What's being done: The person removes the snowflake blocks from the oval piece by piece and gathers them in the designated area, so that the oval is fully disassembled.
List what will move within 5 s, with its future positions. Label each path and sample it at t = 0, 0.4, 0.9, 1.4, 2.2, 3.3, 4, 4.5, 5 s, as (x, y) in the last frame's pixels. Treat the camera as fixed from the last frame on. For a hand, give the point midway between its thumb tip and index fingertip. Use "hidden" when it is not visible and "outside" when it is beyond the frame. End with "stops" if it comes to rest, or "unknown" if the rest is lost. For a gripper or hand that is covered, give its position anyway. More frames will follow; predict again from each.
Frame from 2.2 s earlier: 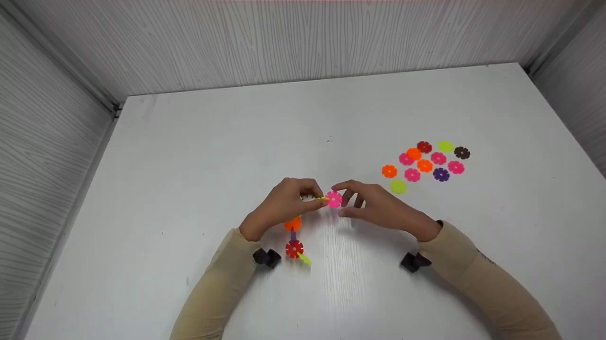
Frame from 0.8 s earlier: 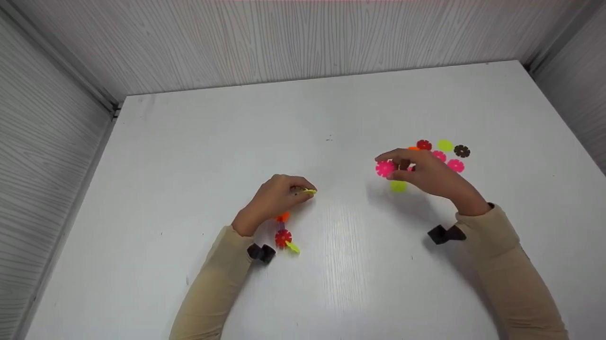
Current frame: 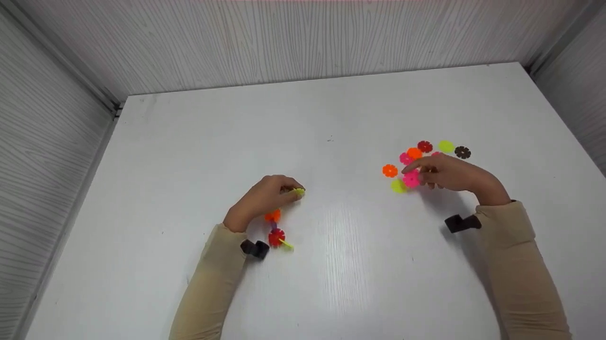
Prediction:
pink snowflake block: (412, 178) (420, 186) stops
yellow snowflake block: (298, 192) (297, 193) (297, 193) (294, 193) (318, 190) (347, 202) stops
white snowflake block: hidden (286, 195) (285, 196) (282, 196) (305, 190) (334, 202) stops
yellow snowflake block: hidden hidden hidden hidden (297, 192) (325, 206) stops
orange snowflake block: (273, 216) (273, 216) (273, 217) (271, 217) (287, 207) (315, 225) stops
joined purple, red and yellow snowflake blocks: (276, 237) (277, 237) (277, 238) (275, 239) (280, 227) (308, 246) stops
left hand: (298, 189) (294, 193) (289, 195) (283, 196) (306, 189) (333, 201) stops
right hand: (409, 173) (417, 178) (416, 180) (416, 178) (392, 170) (340, 203) (340, 201) (346, 194) (347, 196)

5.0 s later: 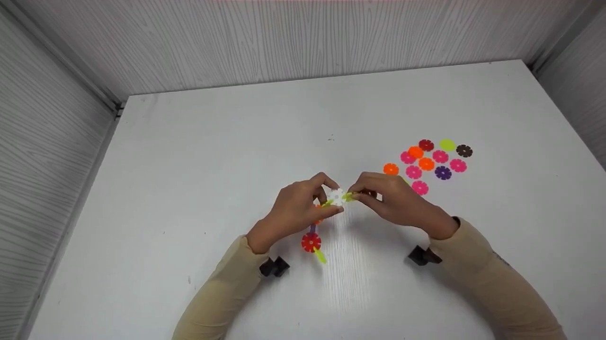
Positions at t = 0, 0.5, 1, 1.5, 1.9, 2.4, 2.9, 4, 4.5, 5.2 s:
yellow snowflake block: (348, 196) (390, 154) (395, 149) (409, 143) (416, 155) (432, 164) (434, 174) (430, 181) stops
white snowflake block: (337, 197) (301, 169) (300, 173) (298, 173) (297, 175) (297, 178) (296, 180) (296, 182) (305, 183) (328, 183)
yellow snowflake block: (328, 203) (295, 177) (294, 180) (291, 179) (290, 181) (289, 184) (288, 185) (290, 186) (298, 187) (318, 185)
orange snowflake block: (318, 220) (291, 197) (289, 198) (287, 198) (285, 199) hidden hidden (283, 203) (290, 201) (305, 186)
joined purple, red and yellow snowflake blocks: (312, 243) (294, 218) (290, 219) (288, 218) (285, 218) (282, 219) (282, 219) (279, 220) (284, 221) (295, 215)
left hand: (334, 195) (301, 167) (300, 170) (297, 170) (296, 172) (293, 175) (293, 176) (294, 179) (298, 181) (320, 182)
right hand: (347, 195) (387, 152) (393, 147) (406, 141) (415, 148) (430, 154) (434, 164) (430, 164) (413, 159) (370, 169)

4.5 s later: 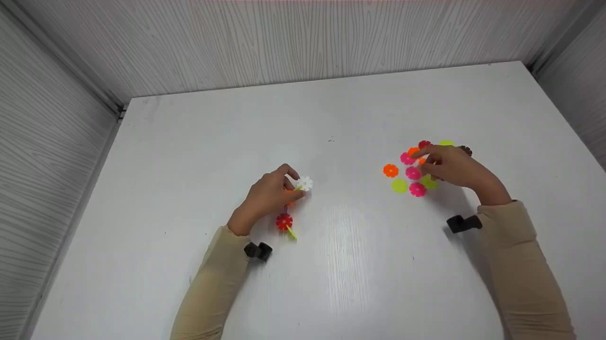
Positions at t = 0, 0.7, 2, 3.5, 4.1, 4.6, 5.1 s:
white snowflake block: (305, 184) (328, 185) (359, 186) (360, 181) (389, 161) (382, 173) (380, 181)
yellow snowflake block: (298, 188) (318, 187) (346, 186) (347, 181) (331, 175) (324, 181) (324, 187)
orange snowflake block: (291, 202) (305, 187) (332, 185) (331, 182) (315, 176) (310, 180) (313, 183)
joined purple, red and yellow snowflake blocks: (284, 222) (295, 216) (319, 212) (318, 216) (304, 205) (296, 208) (292, 210)
left hand: (298, 183) (320, 183) (345, 185) (342, 178) (329, 173) (323, 178) (323, 184)
right hand: (412, 160) (370, 170) (354, 185) (357, 178) (383, 159) (378, 170) (374, 178)

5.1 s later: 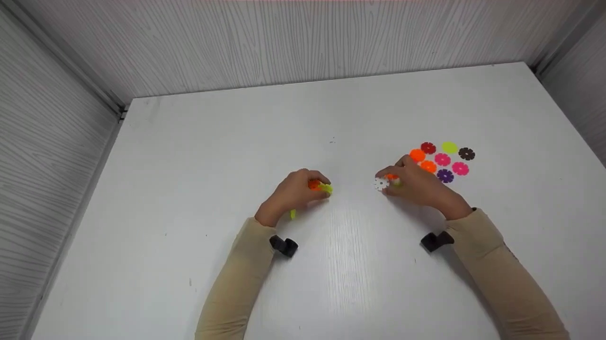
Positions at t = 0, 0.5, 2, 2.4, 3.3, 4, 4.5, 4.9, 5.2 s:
yellow snowflake block: (326, 189) (325, 191) (358, 192) (357, 191) (358, 187) (357, 188) (361, 186) stops
orange snowflake block: (314, 185) (315, 189) (344, 194) (345, 193) (346, 188) stops
joined purple, red and yellow snowflake blocks: (294, 212) (292, 210) (326, 215) (326, 215) (326, 212) (325, 209) (329, 212) (328, 208) (325, 209)
left hand: (324, 185) (316, 185) (346, 194) (348, 194) (351, 189) (348, 187) (352, 189) (352, 185) (349, 184)
right hand: (376, 180) (378, 172) (350, 192) (352, 193) (355, 187) stops

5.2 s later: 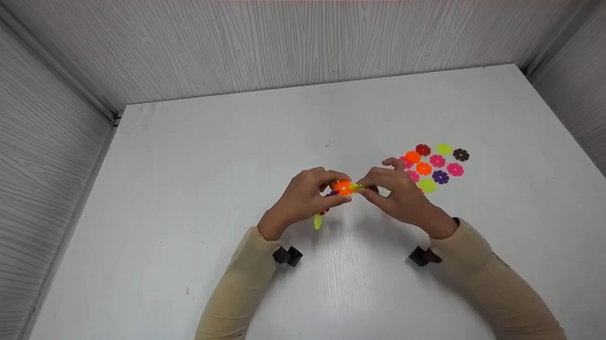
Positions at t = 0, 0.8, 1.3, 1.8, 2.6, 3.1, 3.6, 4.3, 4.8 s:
yellow snowflake block: (355, 186) (356, 193) (355, 188) (360, 183) (363, 179) (362, 184) (356, 190) (351, 197) (408, 157)
orange snowflake block: (344, 188) (343, 194) (342, 189) (347, 186) (351, 181) (348, 187) (343, 193) (338, 199) (289, 179)
joined purple, red and yellow snowflake blocks: (322, 213) (318, 217) (319, 213) (314, 216) (303, 218) stops
left hand: (346, 187) (343, 192) (342, 189) (331, 200) (326, 195) (344, 186) (346, 192) (341, 198) (299, 181)
right hand: (353, 188) (352, 192) (352, 187) (357, 184) (361, 180) (358, 185) (354, 191) (352, 200) (402, 160)

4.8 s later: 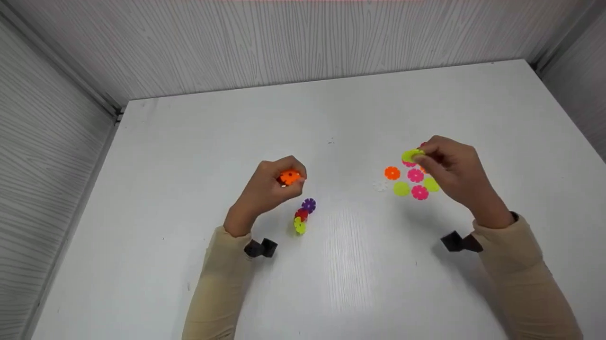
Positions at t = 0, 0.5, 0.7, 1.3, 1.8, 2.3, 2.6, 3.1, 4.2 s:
yellow snowflake block: (412, 156) (410, 154) (413, 152) (421, 168) (425, 181) (414, 198) (411, 205) (406, 211) (404, 214)
orange snowflake block: (290, 178) (308, 181) (314, 181) (339, 159) (381, 144) (384, 144) (387, 151) (385, 154) (385, 158)
left hand: (300, 179) (313, 180) (319, 180) (346, 159) (387, 142) (390, 142) (392, 149) (390, 151) (380, 153)
right hand: (405, 158) (407, 154) (410, 153) (417, 163) (420, 175) (413, 192) (411, 199) (406, 202) (402, 208)

